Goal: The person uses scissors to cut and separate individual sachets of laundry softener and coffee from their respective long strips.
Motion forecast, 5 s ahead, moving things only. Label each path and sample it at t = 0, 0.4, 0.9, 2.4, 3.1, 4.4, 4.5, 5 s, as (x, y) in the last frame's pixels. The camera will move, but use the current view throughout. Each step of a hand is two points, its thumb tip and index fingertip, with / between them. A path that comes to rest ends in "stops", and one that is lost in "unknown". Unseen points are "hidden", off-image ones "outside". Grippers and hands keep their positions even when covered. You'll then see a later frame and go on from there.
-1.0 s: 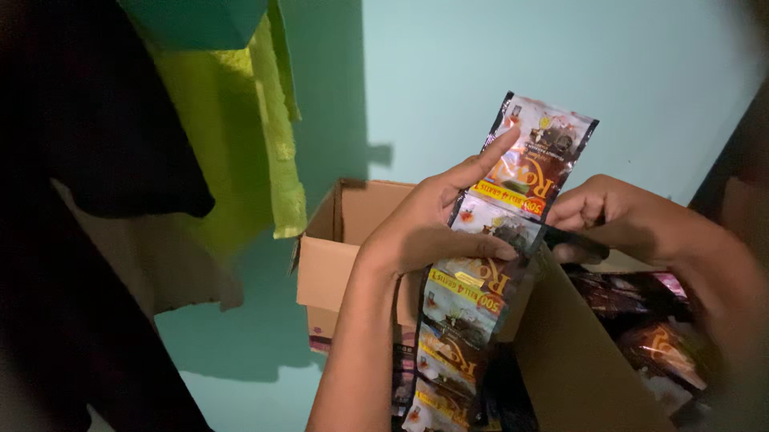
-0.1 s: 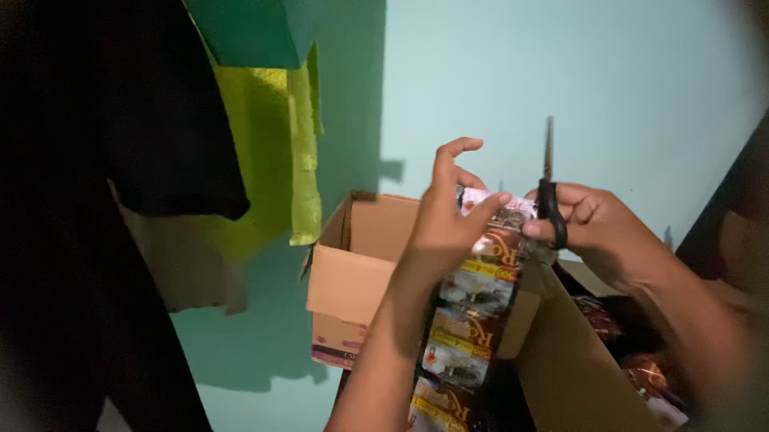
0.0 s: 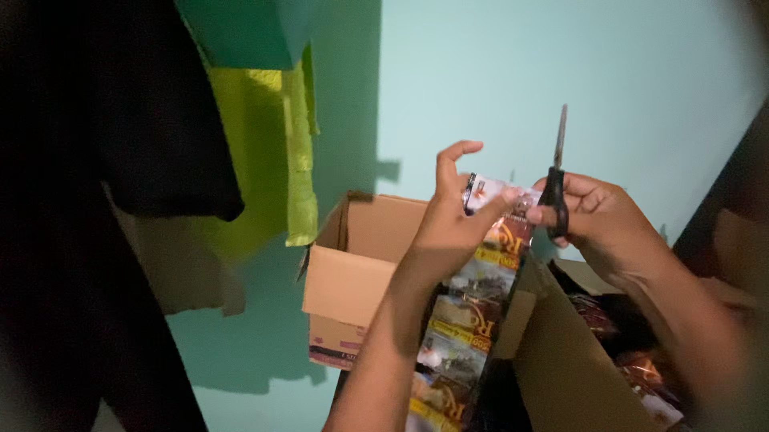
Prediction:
strip of brown softener sachets: (475, 302) (469, 300) (493, 258) (472, 274) (489, 277) (473, 248) (462, 245) (464, 244)
black-handled scissors: (556, 182) (570, 174) (581, 198) (558, 257) (556, 263) (577, 188) (562, 222) (563, 241)
left hand: (505, 197)/(471, 145) (499, 267)/(511, 183) (493, 175)/(490, 130) (498, 249)/(506, 149) (520, 260)/(525, 147) (480, 201)/(495, 140) (465, 204)/(480, 145) (472, 211)/(494, 145)
right hand: (530, 218)/(527, 202) (543, 196)/(544, 178) (581, 214)/(581, 199) (562, 280)/(533, 258) (569, 277)/(540, 267) (579, 193)/(566, 192) (562, 236)/(551, 225) (565, 269)/(547, 248)

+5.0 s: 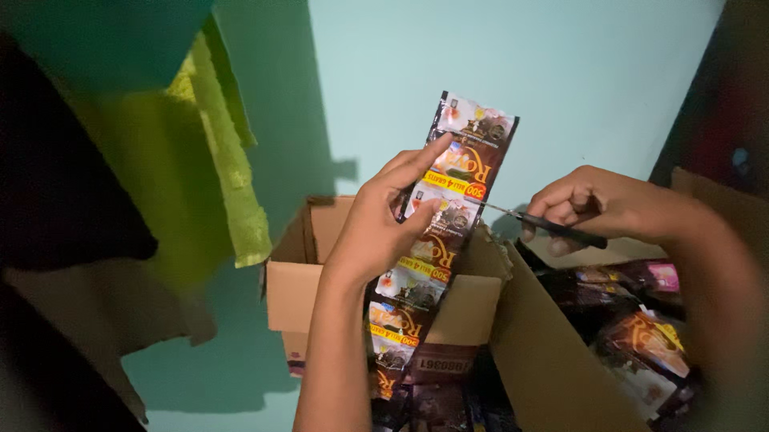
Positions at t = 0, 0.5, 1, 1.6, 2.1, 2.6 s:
strip of brown softener sachets: (433, 246) (433, 246) (445, 261) (461, 270) (463, 274) (468, 280)
black-handled scissors: (541, 223) (535, 226) (527, 234) (534, 238) (527, 238) (523, 241)
left hand: (437, 208)/(450, 133) (438, 213)/(445, 132) (457, 226)/(462, 141) (472, 242)/(481, 145) (473, 247)/(483, 150) (471, 258)/(486, 161)
right hand: (545, 253)/(525, 232) (550, 242)/(516, 228) (540, 252)/(511, 235) (546, 266)/(520, 262) (531, 264)/(512, 250) (540, 258)/(520, 256)

